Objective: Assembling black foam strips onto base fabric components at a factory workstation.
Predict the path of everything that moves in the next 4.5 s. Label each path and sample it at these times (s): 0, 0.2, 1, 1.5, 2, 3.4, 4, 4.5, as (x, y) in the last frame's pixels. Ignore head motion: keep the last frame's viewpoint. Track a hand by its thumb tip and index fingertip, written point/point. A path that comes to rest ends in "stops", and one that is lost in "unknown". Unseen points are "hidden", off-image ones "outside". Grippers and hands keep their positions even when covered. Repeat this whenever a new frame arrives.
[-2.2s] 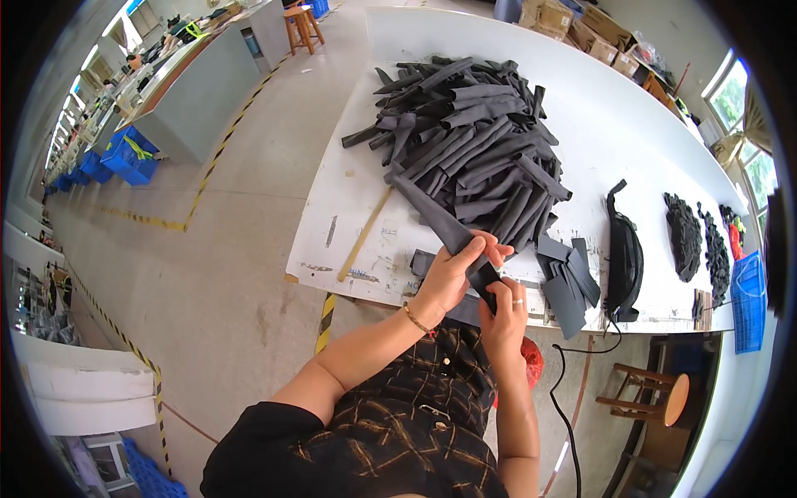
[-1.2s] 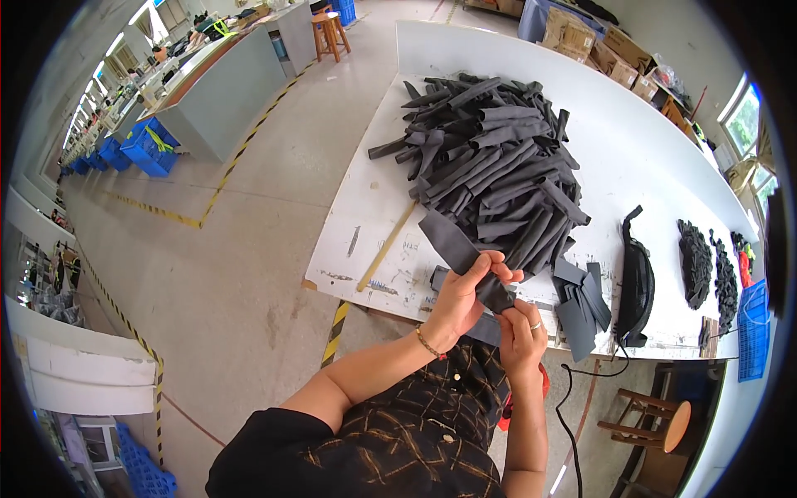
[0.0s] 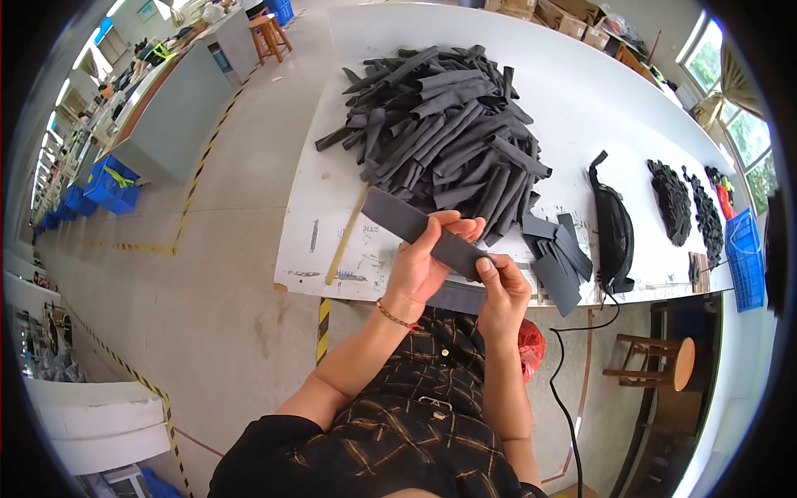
dark grey fabric sleeve: (426, 233) (452, 246) (452, 297) (445, 291) (448, 292) stops
dark grey fabric sleeve: hidden hidden hidden hidden hidden (483, 207) (478, 224) (483, 233)
left hand: (430, 223)/(458, 217) (410, 210)/(424, 204) (438, 310)/(444, 280) (409, 262)/(392, 237) (406, 267)/(389, 244) (466, 219)/(468, 221) (485, 239)/(486, 222) (486, 240)/(487, 235)
right hand: (482, 262)/(479, 258) (502, 265)/(501, 268) (493, 300)/(501, 296) (483, 291)/(500, 281) (483, 288)/(510, 283) (518, 301)/(527, 286) (510, 335)/(512, 330) (515, 271)/(514, 266)

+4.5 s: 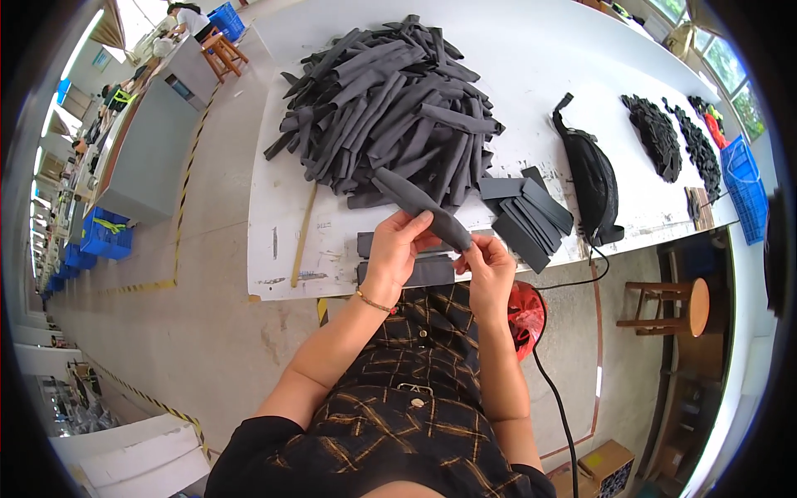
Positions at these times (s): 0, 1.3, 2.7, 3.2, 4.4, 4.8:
dark grey fabric sleeve: (423, 208) (391, 210) (395, 209) (388, 203) (393, 203) (363, 202)
black foam strip: hidden (497, 244) (432, 242) (432, 245) (431, 238) (422, 252)
left hand: (428, 215)/(430, 208) (397, 217)/(402, 206) (402, 212)/(395, 207) (400, 206)/(389, 200) (407, 213)/(397, 202) (404, 221)/(395, 203)
right hand: (468, 241)/(466, 235) (513, 249)/(514, 238) (459, 259)/(445, 241) (457, 260)/(446, 246) (462, 254)/(445, 234) (421, 260)/(426, 235)

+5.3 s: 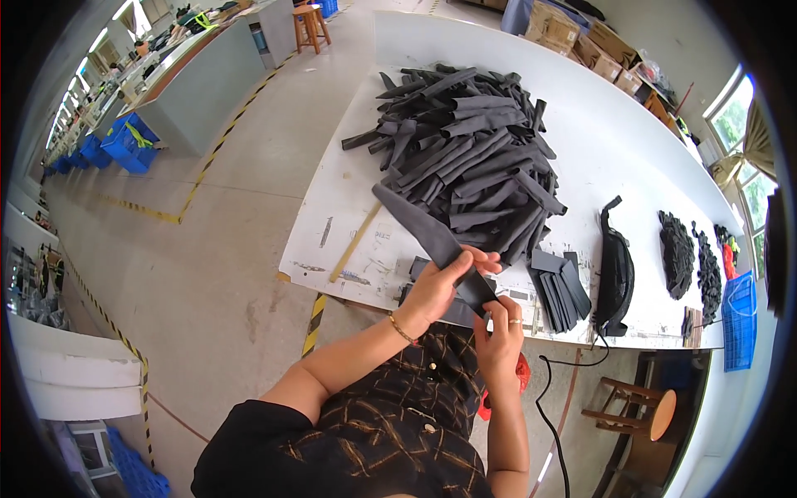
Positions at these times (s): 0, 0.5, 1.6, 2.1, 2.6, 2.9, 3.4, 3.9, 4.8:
dark grey fabric sleeve: (432, 239) (447, 248) (446, 252) (454, 262) (457, 279) (446, 303) (454, 308) stops
dark grey fabric sleeve: hidden hidden hidden hidden hidden hidden (509, 225) (462, 221) (457, 242)
black foam strip: hidden hidden hidden hidden hidden hidden (571, 279) (535, 265) (514, 301)
left hand: (470, 254)/(485, 259) (461, 240)/(480, 244) (464, 245)/(492, 244) (431, 237)/(449, 232) (422, 242)/(426, 241) (418, 280)/(415, 278) (507, 236)/(499, 226) (454, 214)/(460, 221) (461, 238)/(462, 241)
right hand: (482, 312)/(489, 302) (490, 306)/(494, 300) (479, 288)/(486, 288) (498, 292)/(506, 288) (505, 289)/(504, 293) (484, 309)/(492, 309) (578, 289)/(593, 279) (536, 268)/(539, 256) (498, 312)/(517, 305)

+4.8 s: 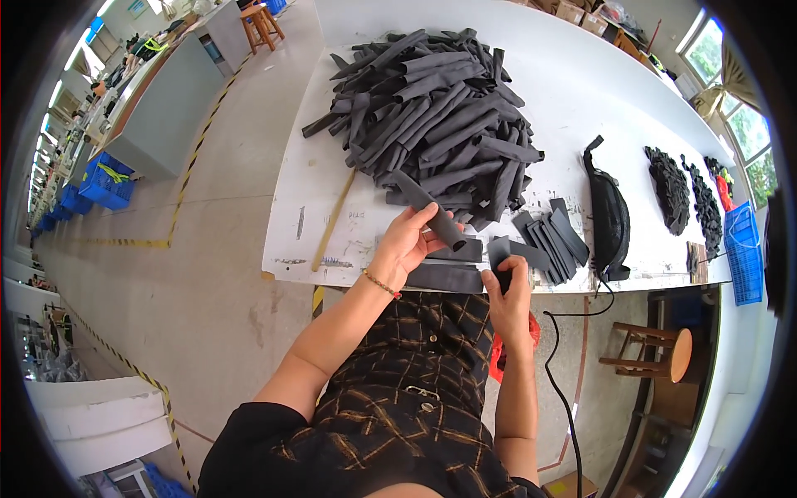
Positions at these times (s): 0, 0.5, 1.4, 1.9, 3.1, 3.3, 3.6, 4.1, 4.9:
dark grey fabric sleeve: (430, 209) (432, 214) (393, 196) (372, 203) (387, 219) (389, 220) (392, 219) (416, 233) (430, 247)
black foam strip: (501, 260) (480, 260) (461, 263) (455, 257) hidden hidden hidden hidden hidden
left hand: (433, 204)/(436, 207) (436, 207)/(438, 207) (456, 222)/(465, 210) (428, 212)/(447, 212) (425, 220)/(449, 224) (429, 221)/(450, 228) (425, 218)/(451, 216) (397, 210)/(420, 204) (399, 227)/(398, 221)
right hand: (485, 274)/(504, 264) (477, 275)/(481, 253) (453, 268)/(475, 239) (454, 278)/(463, 266) (460, 272)/(465, 269) (458, 273)/(462, 268) (448, 269)/(457, 264) (477, 260)/(479, 261) (476, 241)/(480, 242)

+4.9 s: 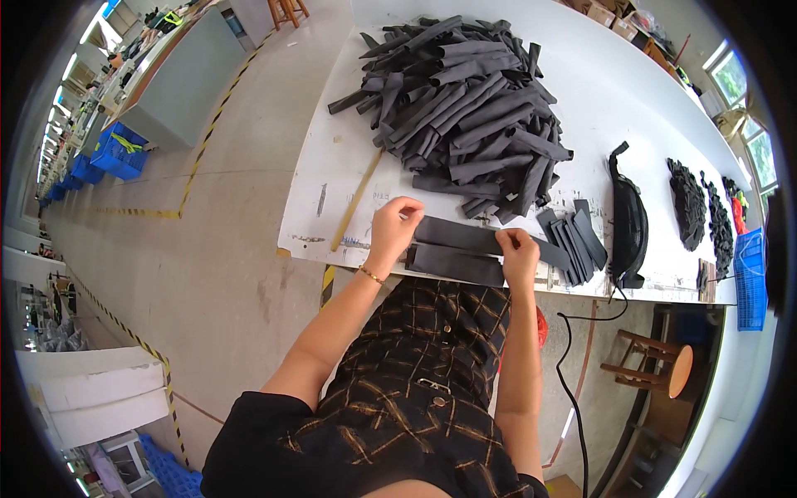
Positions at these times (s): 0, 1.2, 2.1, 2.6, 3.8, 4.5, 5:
dark grey fabric sleeve: hidden (436, 173) (424, 177) (432, 183) (449, 187) (426, 189) (436, 195)
black foam strip: hidden (550, 230) (450, 277) (510, 277) (496, 237) (479, 258) (491, 253)
left hand: (423, 212)/(422, 206) (438, 182)/(443, 182) (427, 184)/(435, 182) (439, 193)/(451, 188) (463, 207)/(468, 188) (474, 213)/(487, 217) (472, 208)/(488, 208)
right hand: (499, 233)/(502, 235) (552, 246)/(556, 247) (438, 291)/(448, 296) (491, 292)/(498, 283) (499, 248)/(504, 230) (473, 264)/(486, 250) (486, 270)/(494, 263)

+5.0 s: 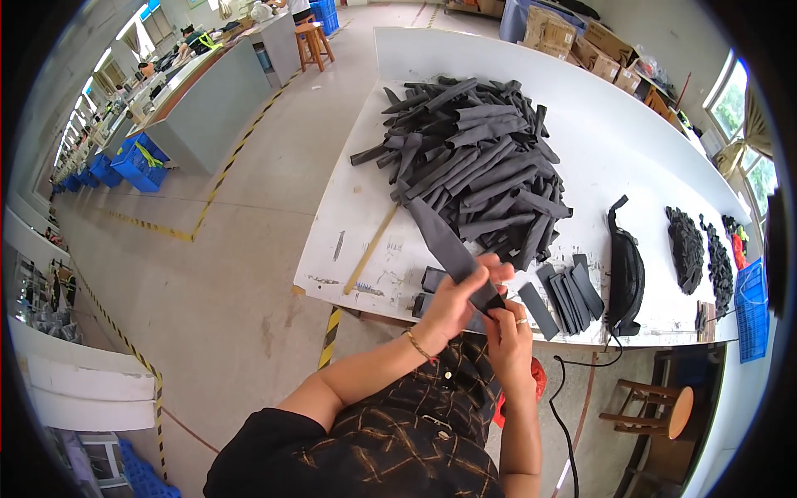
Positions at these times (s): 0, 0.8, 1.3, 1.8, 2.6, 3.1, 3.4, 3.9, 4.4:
dark grey fabric sleeve: (448, 249) (454, 261) (455, 255) (469, 276) (482, 288) stops
dark grey fabric sleeve: hidden hidden hidden hidden hidden (501, 258) (508, 247) (449, 231) (444, 234)
black foam strip: (539, 311) (539, 311) (539, 311) (539, 311) (539, 311) (546, 300) (560, 318) (502, 316) (500, 300)
left hand: (479, 262)/(494, 262) (474, 269)/(495, 274) (469, 255)/(492, 256) (437, 245)/(452, 242) (460, 265)/(456, 261) (495, 258)/(490, 262) (496, 268)/(500, 266) (452, 241)/(459, 237) (457, 238)/(457, 235)
right hand: (489, 319)/(496, 312) (490, 316)/(497, 316) (490, 301)/(496, 304) (504, 311)/(511, 312) (516, 316)/(524, 315) (537, 314)/(540, 311) (558, 323)/(568, 310) (492, 325)/(508, 306) (491, 314)/(499, 289)

